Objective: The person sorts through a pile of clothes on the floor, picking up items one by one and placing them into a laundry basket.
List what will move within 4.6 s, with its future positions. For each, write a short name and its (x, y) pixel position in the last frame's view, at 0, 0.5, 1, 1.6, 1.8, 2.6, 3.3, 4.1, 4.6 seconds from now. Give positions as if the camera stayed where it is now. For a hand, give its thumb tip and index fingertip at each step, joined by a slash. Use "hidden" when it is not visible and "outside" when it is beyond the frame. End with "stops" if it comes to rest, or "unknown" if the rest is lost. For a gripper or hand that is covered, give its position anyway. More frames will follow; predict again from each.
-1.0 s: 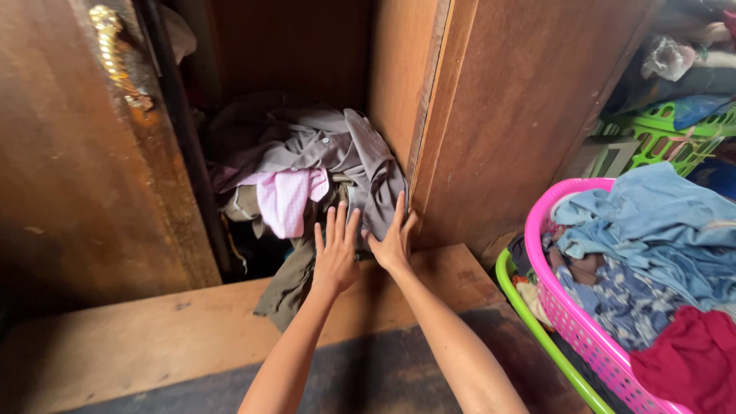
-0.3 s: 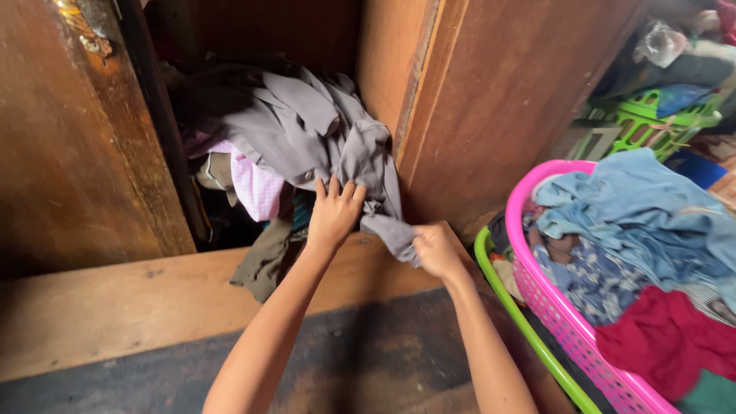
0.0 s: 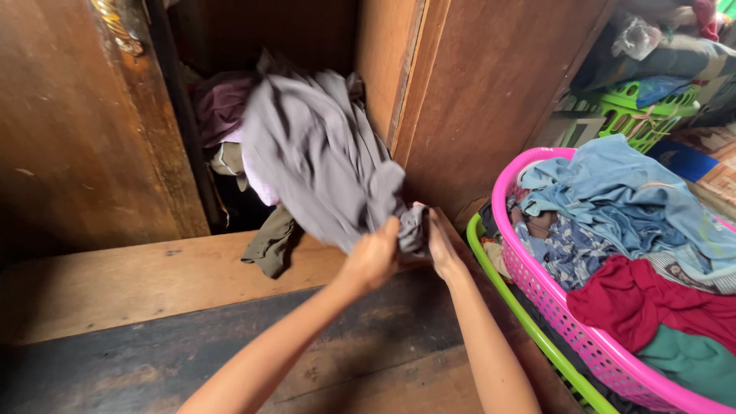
gray shirt with white trim: (322, 161) (350, 233) (389, 312) (384, 335) (386, 324) (633, 192) (572, 225) (594, 229) (594, 229)
left hand: (394, 239)/(389, 229) (349, 271)/(381, 237) (417, 346)/(420, 335) (393, 355)/(368, 286) (395, 362)/(387, 287) (609, 160)/(612, 137) (565, 239)/(568, 194) (455, 217)/(458, 162) (290, 225)/(277, 174)
right hand: (427, 211)/(407, 211) (454, 330)/(450, 321) (459, 301)/(438, 270) (426, 366)/(409, 288) (430, 319)/(421, 257) (641, 186)/(671, 167) (579, 255)/(614, 189) (547, 217)/(576, 139) (323, 245)/(332, 181)

